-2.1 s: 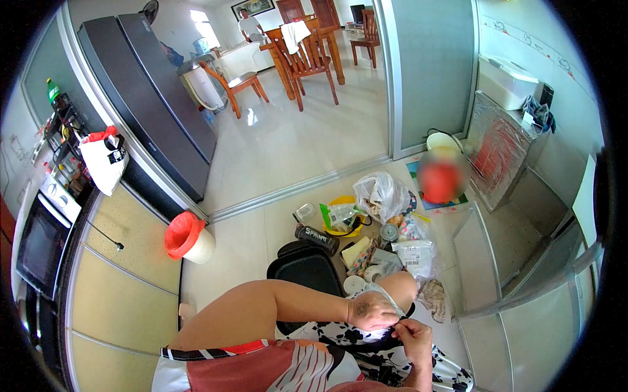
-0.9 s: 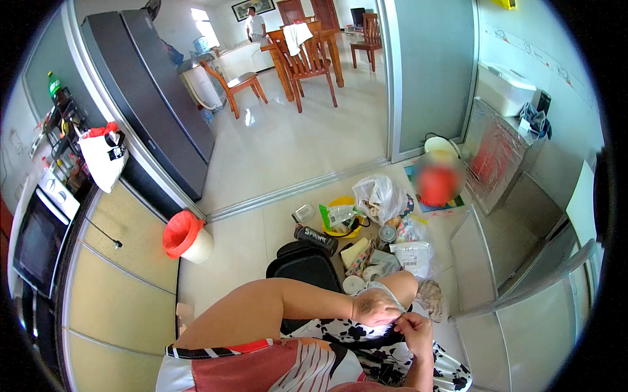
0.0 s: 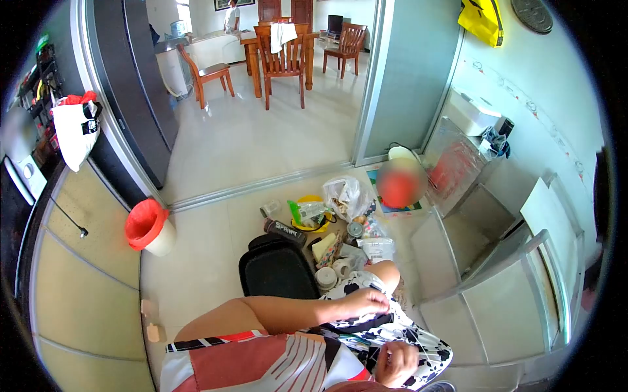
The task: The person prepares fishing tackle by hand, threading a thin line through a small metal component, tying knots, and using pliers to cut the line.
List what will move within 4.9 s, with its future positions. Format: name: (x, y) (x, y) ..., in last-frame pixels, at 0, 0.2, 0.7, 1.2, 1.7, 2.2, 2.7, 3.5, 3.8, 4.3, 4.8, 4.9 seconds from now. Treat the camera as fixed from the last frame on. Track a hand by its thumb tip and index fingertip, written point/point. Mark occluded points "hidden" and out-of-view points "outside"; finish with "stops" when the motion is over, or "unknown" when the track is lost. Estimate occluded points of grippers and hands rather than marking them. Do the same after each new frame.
thin wire fishing rig with line: (410, 321) (417, 307) (401, 288) (409, 292) (403, 282) (407, 283) (415, 290) stops
pliers with green and yellow handles: hidden (342, 340) (349, 337) (348, 333) (358, 337) (394, 339) (391, 338) (382, 334) (383, 334) (384, 334) (391, 337) (396, 338)
left hand: (388, 310)/(388, 313) (391, 295)/(392, 299) (374, 278)/(377, 281) (378, 280)/(382, 282) (375, 274)/(378, 275) (377, 272)/(379, 275) (386, 280)/(390, 282) stops
right hand: (385, 347)/(390, 344) (351, 355)/(350, 350) (349, 349)/(351, 344) (345, 343)/(348, 339) (357, 353)/(362, 347) (385, 356)/(382, 356) (380, 359)/(372, 351) (374, 357)/(363, 361) (374, 356)/(363, 360) (374, 358)/(364, 361) (379, 357)/(370, 359) (384, 358)/(374, 360)

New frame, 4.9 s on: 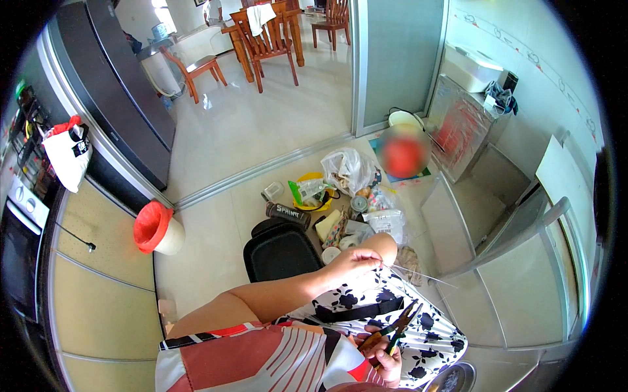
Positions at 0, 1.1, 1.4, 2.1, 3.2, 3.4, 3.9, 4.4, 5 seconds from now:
thin wire fishing rig with line: (414, 272) (413, 261) (413, 266) (405, 242) (401, 262) (399, 254) (402, 278) (404, 273) (415, 257)
pliers with green and yellow handles: (394, 330) (395, 326) (386, 315) (378, 312) (371, 316) (355, 322) (340, 323) (339, 323) (346, 323)
left hand: (379, 265)/(384, 267) (374, 252)/(377, 256) (374, 256)/(379, 261) (366, 250)/(370, 257) (366, 242)/(369, 250) (365, 238)/(369, 246) (369, 253)/(371, 261) (369, 254)/(372, 265) (366, 250)/(368, 259)
right hand: (380, 352)/(371, 354) (380, 339)/(375, 344) (367, 334)/(364, 325) (363, 332)/(358, 327) (355, 336)/(353, 331) (352, 340)/(351, 334) (342, 341)/(351, 335) (338, 339)/(347, 335) (360, 332)/(362, 319)

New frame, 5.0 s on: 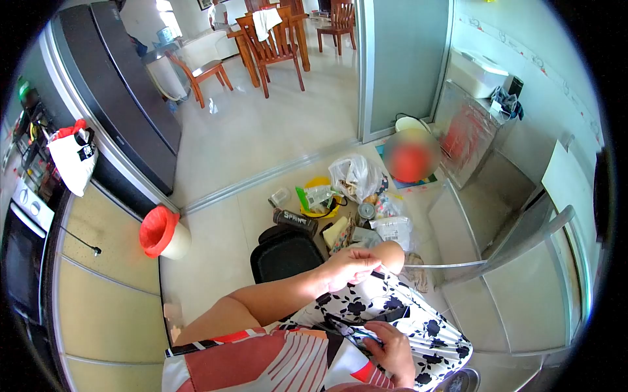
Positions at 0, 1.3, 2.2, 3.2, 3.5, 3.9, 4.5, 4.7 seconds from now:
thin wire fishing rig with line: (424, 267) (204, 103) (345, 224) (399, 291) (407, 297) (398, 293) (390, 298) (390, 297)
left hand: (376, 260)/(378, 269) (203, 122)/(217, 116) (328, 241)/(335, 245) (378, 281)/(383, 283) (382, 284)/(389, 287) (381, 291)/(383, 295) (376, 287)/(380, 299) (375, 284)/(378, 296)
right hand: (368, 339)/(370, 327) (332, 213)/(307, 155) (517, 148)/(526, 29) (386, 293)/(389, 281) (394, 294)/(395, 289) (386, 298)/(389, 291) stops

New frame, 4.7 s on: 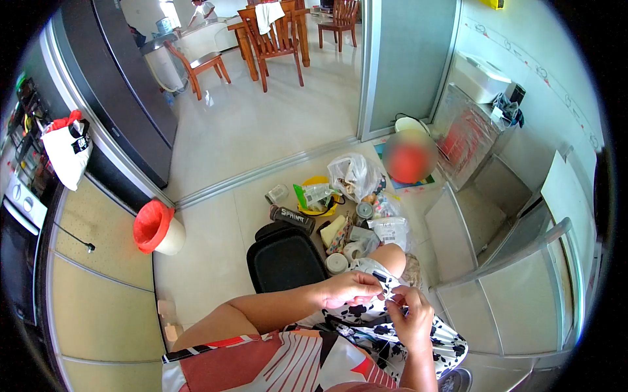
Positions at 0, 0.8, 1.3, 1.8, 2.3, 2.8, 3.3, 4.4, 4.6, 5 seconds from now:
thin wire fishing rig with line: (394, 301) (402, 297) (401, 298) (409, 304) (425, 308) (393, 316) (412, 303) (393, 303) (395, 305) (393, 293)
left hand: (380, 288)/(383, 299) (381, 286)/(383, 296) (379, 291)/(383, 296) (380, 296)/(384, 300) (381, 299)/(384, 304) (385, 308)/(387, 313) (377, 283)/(381, 290) (345, 275)/(351, 285) (347, 277)/(352, 285) (347, 272)/(353, 279)
right hand: (390, 303)/(397, 297) (393, 296)/(398, 294) (393, 298)/(396, 296) (393, 299)/(396, 296) (398, 303)/(400, 305) (404, 327)/(410, 319) (435, 278)/(454, 273) (341, 18)/outside (342, 16)/outside (363, 74)/(384, 43)

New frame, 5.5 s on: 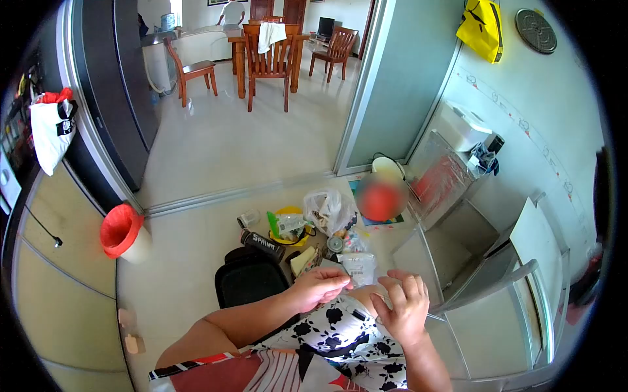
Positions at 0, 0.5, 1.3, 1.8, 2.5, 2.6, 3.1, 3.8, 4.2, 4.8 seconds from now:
thin wire fishing rig with line: (388, 299) (413, 330) (410, 344) (401, 336) (409, 337) (411, 351) (409, 372) (398, 347) (392, 343) (402, 336)
left hand: (346, 278)/(350, 288) (381, 316)/(383, 319) (404, 330)/(407, 332) (403, 324)/(405, 326) (404, 333)/(403, 332) (403, 342)/(402, 340) (405, 353)/(401, 357) (390, 345)/(390, 342) (384, 344)/(384, 342) (397, 334)/(404, 325)
right hand: (376, 295)/(385, 283) (405, 324)/(408, 323) (421, 346)/(422, 345) (398, 345)/(401, 343) (406, 347)/(410, 343) (409, 357)/(415, 350) (480, 383)/(482, 380) (393, 349)/(394, 346) (389, 347)/(391, 348) (402, 344)/(401, 343)

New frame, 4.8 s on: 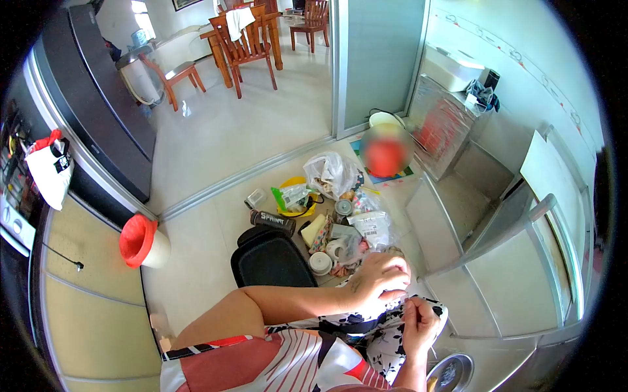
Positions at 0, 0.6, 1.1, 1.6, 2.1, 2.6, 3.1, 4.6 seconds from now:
thin wire fishing rig with line: (408, 295) (458, 264) (444, 269) (465, 273) (442, 276) (424, 324) (407, 322) (415, 313)
left hand: (401, 293)/(407, 283) (421, 282)/(431, 270) (430, 269)/(436, 267) (456, 276)/(455, 276) (413, 257)/(412, 265) (400, 302)/(404, 306) (396, 311)/(395, 316) (391, 292)/(392, 299)
right hand: (411, 305)/(410, 303) (428, 285)/(434, 279) (428, 281)/(451, 269) (480, 275)/(474, 271) (446, 283)/(435, 290) (410, 311)/(413, 308) (402, 320)/(401, 317) (433, 337)/(423, 321)

